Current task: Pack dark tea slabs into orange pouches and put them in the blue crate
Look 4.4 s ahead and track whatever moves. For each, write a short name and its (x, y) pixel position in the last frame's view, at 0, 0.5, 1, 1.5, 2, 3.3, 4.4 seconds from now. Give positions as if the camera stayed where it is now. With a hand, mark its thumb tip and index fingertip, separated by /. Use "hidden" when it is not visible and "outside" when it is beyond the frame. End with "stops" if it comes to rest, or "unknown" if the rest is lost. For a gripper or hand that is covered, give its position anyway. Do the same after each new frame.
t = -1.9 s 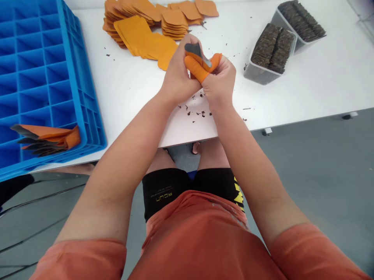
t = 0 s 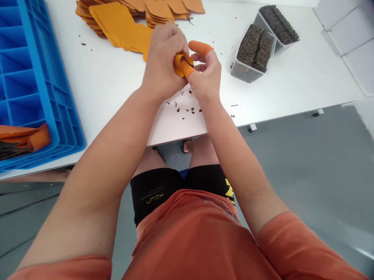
orange pouch: (182, 65) (169, 54) (178, 59) (172, 54) (173, 55) (178, 62) (170, 46)
left hand: (191, 68)/(181, 63) (186, 67)/(164, 54) (190, 74)/(175, 59) (190, 67)/(169, 58) (189, 68)/(171, 60) (190, 80)/(178, 66) (186, 67)/(167, 50)
right hand: (177, 62)/(185, 46) (185, 50)/(185, 28) (258, 78)/(262, 69) (262, 80)/(255, 72) (262, 74)/(260, 67) (257, 72)/(251, 72) (212, 37)/(218, 42)

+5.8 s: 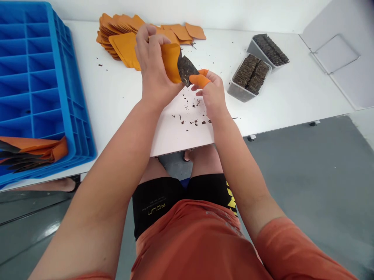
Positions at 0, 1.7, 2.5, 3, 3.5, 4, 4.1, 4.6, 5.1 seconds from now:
orange pouch: (170, 62) (183, 76) (87, 17) (25, 152) (37, 152) (46, 152) (46, 150) (25, 145) (25, 145)
orange pouch: (149, 66) (149, 66) (149, 66) (149, 66) (149, 66) (149, 66) (149, 66) (149, 66) (159, 66)
right hand: (188, 76)/(192, 79) (190, 74)/(191, 73) (185, 76)/(186, 70) (174, 86)/(176, 80) (172, 91)/(173, 83) (174, 90)/(176, 81) (175, 88)/(177, 80) (175, 84)/(176, 76) (177, 80)/(179, 74)

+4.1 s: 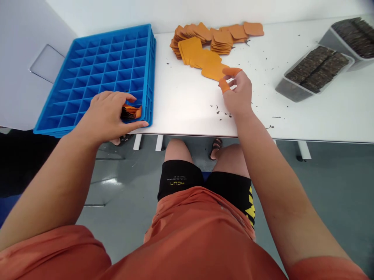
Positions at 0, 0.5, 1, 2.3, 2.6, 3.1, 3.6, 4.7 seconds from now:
orange pouch: (131, 110) (126, 104) stops
orange pouch: (207, 59) (207, 59) (209, 59) (224, 28) (238, 39) (239, 50) (239, 58) (230, 64)
left hand: (148, 127)/(144, 99) (193, 120)/(190, 83) (214, 73)/(202, 71) (230, 38)/(227, 48) (234, 52)/(231, 60) (240, 76)/(247, 12) (238, 71)/(242, 50) (237, 80)/(240, 55)
right hand: (218, 79)/(221, 72) (219, 74)/(222, 68) (222, 70)/(225, 66) (237, 70)/(249, 55) (246, 60)/(250, 54) (242, 62)/(238, 74) (247, 57)/(243, 69) (236, 73)/(235, 68)

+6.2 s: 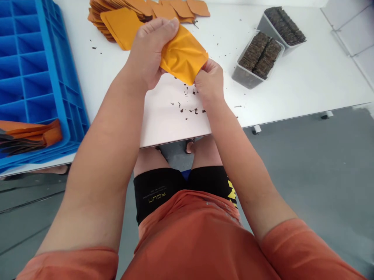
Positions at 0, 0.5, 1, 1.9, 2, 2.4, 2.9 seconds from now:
orange pouch: (183, 54) (187, 53) (191, 60) (186, 68) (189, 65) (193, 67) (191, 63)
left hand: (179, 21)/(168, 41) (189, 33)/(172, 51) (188, 39)/(177, 56) (187, 50)/(177, 61) (189, 51)/(178, 59) (183, 84)/(202, 42) (192, 82)/(201, 51)
right hand: (184, 71)/(195, 73) (181, 66)/(191, 55) (185, 64)/(193, 74) (179, 70)/(192, 77) (185, 71)/(192, 75) (192, 73)/(197, 61) (187, 65)/(193, 59)

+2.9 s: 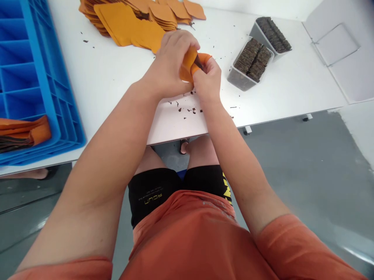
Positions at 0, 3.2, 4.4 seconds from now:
left hand: (189, 83)/(199, 52) (192, 36)/(196, 42) (186, 41)/(164, 56)
right hand: (186, 66)/(191, 60) (182, 72)/(188, 67) (190, 74)/(195, 70)

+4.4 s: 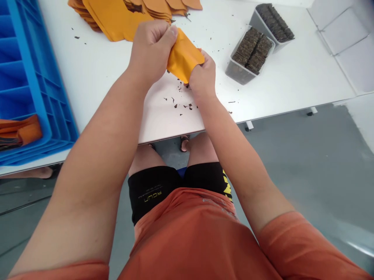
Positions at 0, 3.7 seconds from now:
orange pouch: (183, 56) (167, 56)
left hand: (178, 32)/(157, 49) (185, 65)/(193, 45)
right hand: (185, 68)/(190, 63) (196, 50)/(176, 41)

